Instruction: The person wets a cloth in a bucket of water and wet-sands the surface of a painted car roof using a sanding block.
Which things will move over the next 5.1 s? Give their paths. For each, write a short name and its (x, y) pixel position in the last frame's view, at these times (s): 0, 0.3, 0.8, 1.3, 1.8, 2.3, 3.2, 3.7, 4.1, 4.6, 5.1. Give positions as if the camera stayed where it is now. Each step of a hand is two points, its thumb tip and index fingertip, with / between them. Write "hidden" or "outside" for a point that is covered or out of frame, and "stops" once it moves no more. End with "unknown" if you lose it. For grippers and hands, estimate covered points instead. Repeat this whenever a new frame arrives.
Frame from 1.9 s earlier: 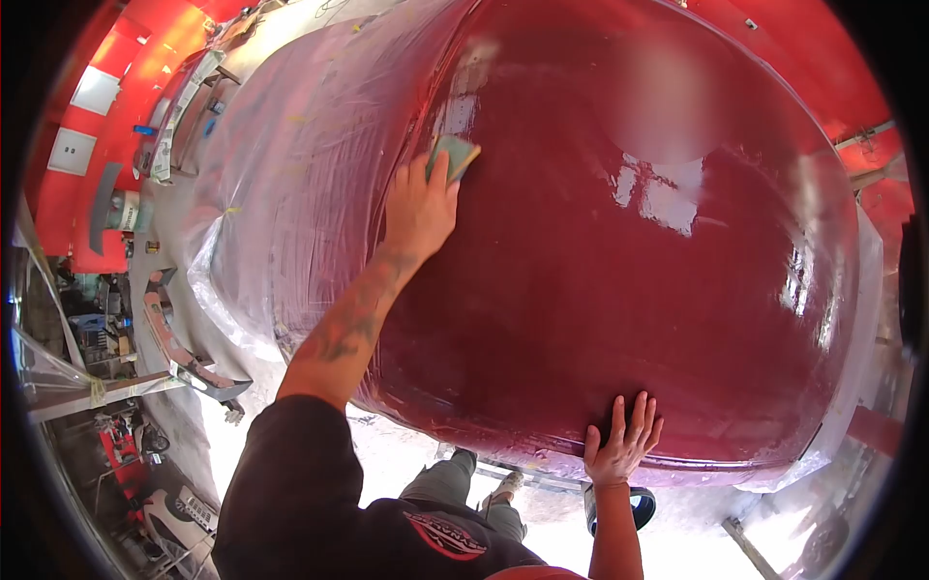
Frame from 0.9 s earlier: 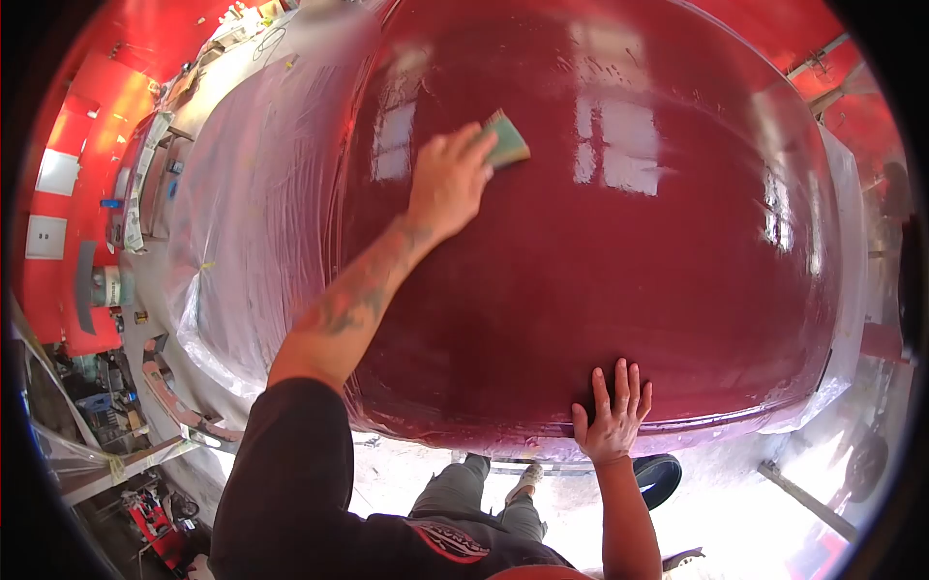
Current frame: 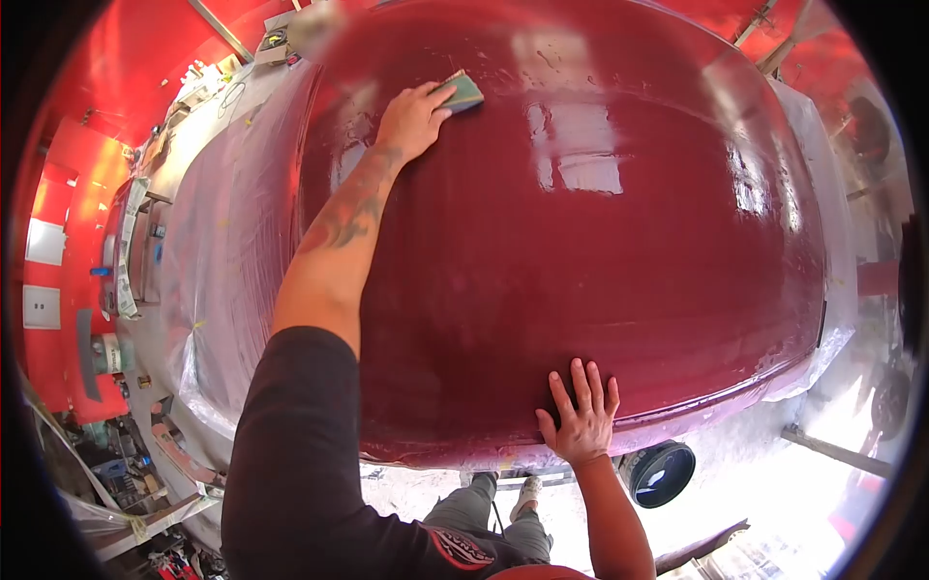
green sanding block with sandpaper: (457, 94) (443, 240) (458, 248) (478, 214) (493, 138) (440, 108) (429, 319) (408, 126) (403, 163) (407, 158) (409, 222)
left hand: (448, 123)/(455, 99) (433, 249)/(449, 221) (438, 251)/(455, 223) (459, 217)/(474, 188) (475, 155)/(489, 130) (428, 121)/(437, 102) (422, 339)/(425, 319) (404, 143)/(399, 126) (402, 171)/(396, 147) (396, 183)/(397, 153) (407, 238)/(407, 214)

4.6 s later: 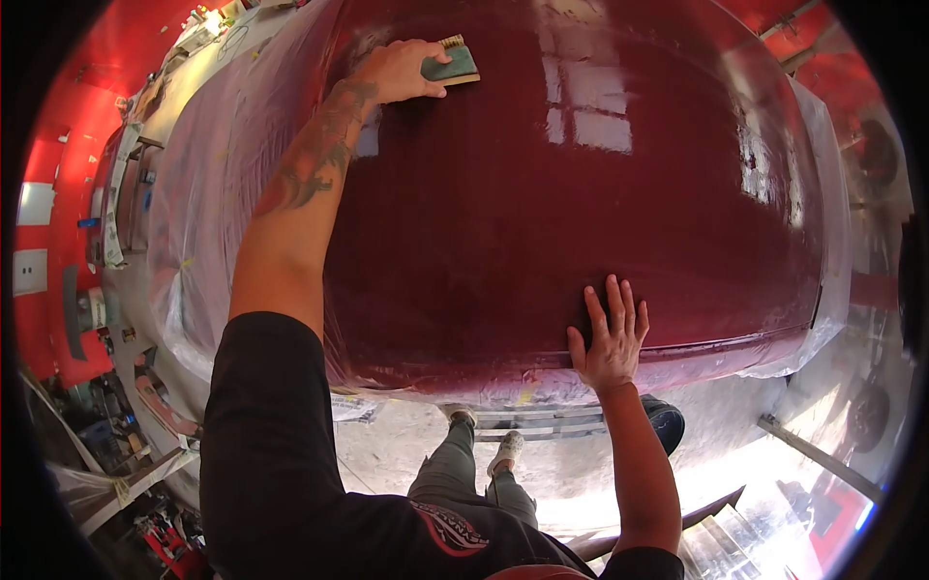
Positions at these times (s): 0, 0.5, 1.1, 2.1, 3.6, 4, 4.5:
green sanding block with sandpaper: (451, 64) (451, 121) (455, 114) (387, 113) (386, 93) (392, 31) (442, 7)
left hand: (438, 85)/(441, 59) (446, 137)/(450, 112) (447, 121)/(449, 100) (387, 124)/(381, 107) (381, 108)/(374, 89) (390, 51)/(382, 38) (435, 28)/(430, 14)

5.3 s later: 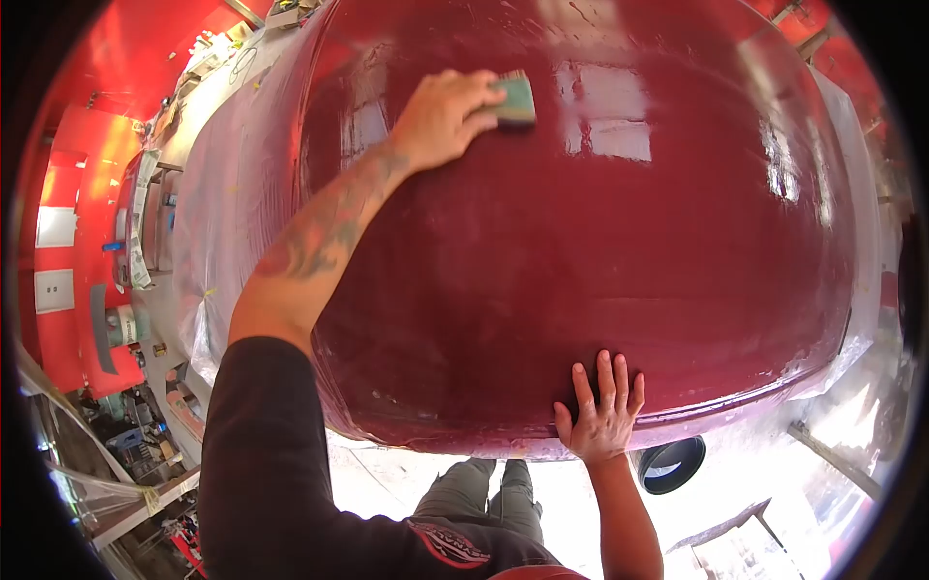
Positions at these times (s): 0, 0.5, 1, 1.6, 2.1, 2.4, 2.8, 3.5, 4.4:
green sanding block with sandpaper: (509, 100) (494, 93) (455, 95) (387, 53) (349, 88) (366, 174) (403, 77) (484, 60) (578, 174)
left hand: (493, 122)/(499, 98) (477, 119)/(483, 94) (440, 120)/(444, 94) (383, 79)/(378, 61) (348, 114)/(343, 93) (364, 201)/(353, 175) (399, 107)/(393, 86) (472, 91)/(467, 66) (551, 190)/(571, 167)

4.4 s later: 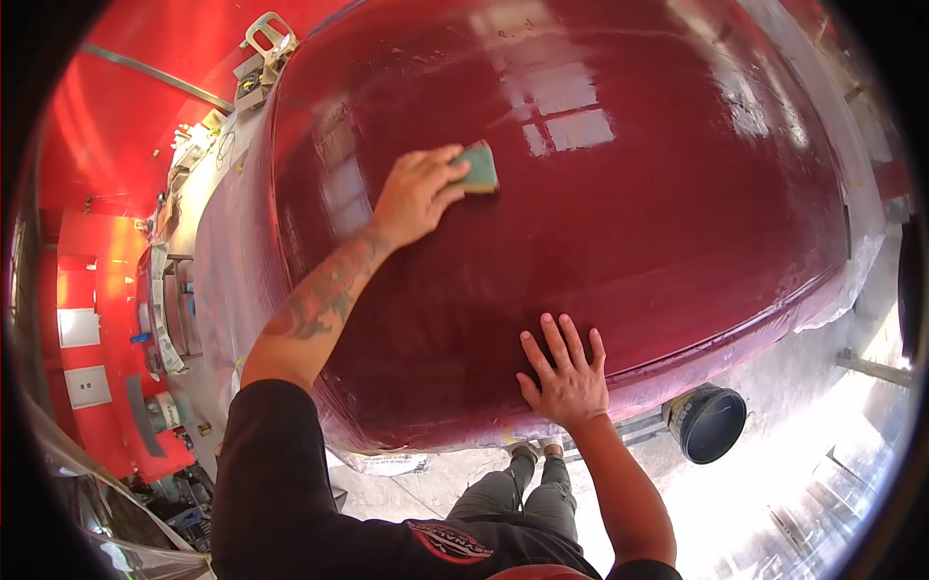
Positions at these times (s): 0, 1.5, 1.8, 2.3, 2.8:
green sanding block with sandpaper: (472, 170) (449, 215) (436, 108) (390, 100) (366, 110)
left hand: (455, 190)/(462, 166) (434, 223)/(442, 198) (421, 120)/(419, 92) (393, 121)/(385, 93) (367, 129)/(358, 110)

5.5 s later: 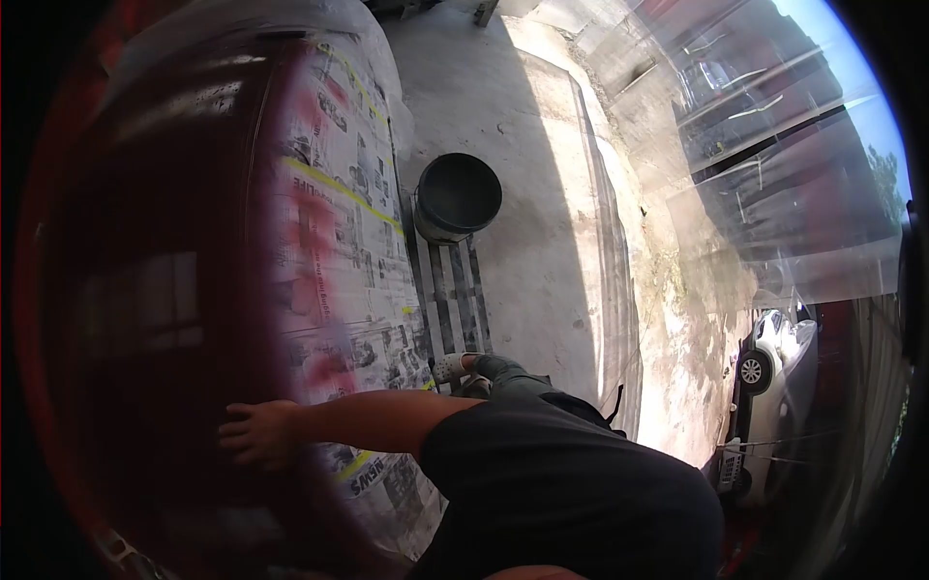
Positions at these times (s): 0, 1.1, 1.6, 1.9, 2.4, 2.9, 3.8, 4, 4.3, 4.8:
green sanding block with sandpaper: hidden (255, 577) (247, 575) (232, 576) (230, 573) (229, 571) (207, 574) (216, 571) (189, 569) (184, 567)
left hand: (278, 571)/(270, 575) (260, 576)/(249, 579) (254, 571)/(249, 579) (239, 573)/(231, 579) (238, 572)/(232, 579) (235, 569)/(231, 576) (211, 571)/(210, 579) (226, 570)/(222, 578) (194, 568)/(193, 574) (191, 564)/(191, 572)

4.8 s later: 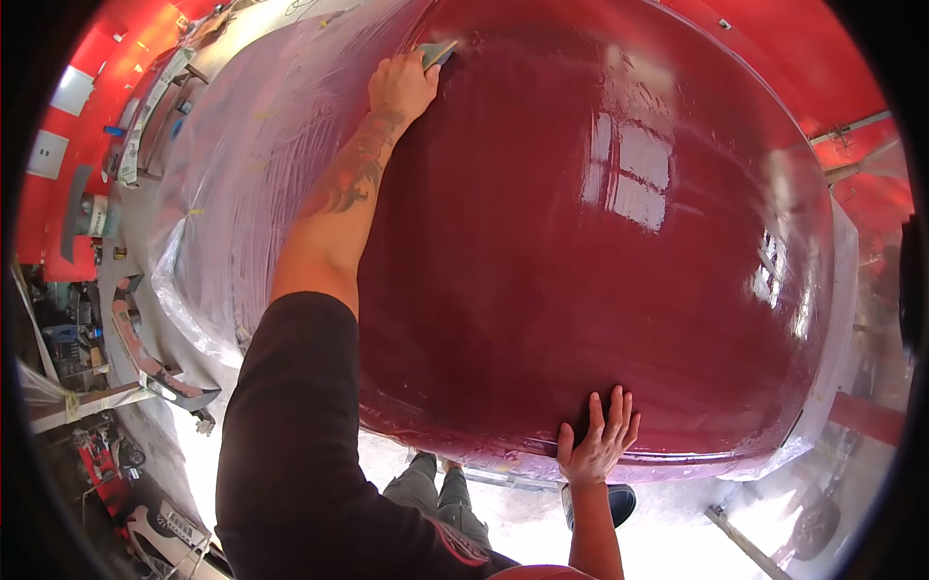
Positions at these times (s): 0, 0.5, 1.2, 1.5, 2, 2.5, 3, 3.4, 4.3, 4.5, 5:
green sanding block with sandpaper: (436, 55) (426, 63) (396, 148) (370, 224) (373, 171) (369, 258) (366, 208) (364, 216) (364, 214) (359, 250) (371, 194)
left hand: (435, 74)/(421, 60) (423, 76)/(408, 65) (398, 171)/(381, 150) (375, 245)/(360, 220) (378, 188)/(364, 168) (387, 271)/(357, 252) (377, 233)/(359, 220) (373, 233)/(362, 205) (369, 231)/(355, 205) (368, 262)/(356, 235) (378, 205)/(365, 184)

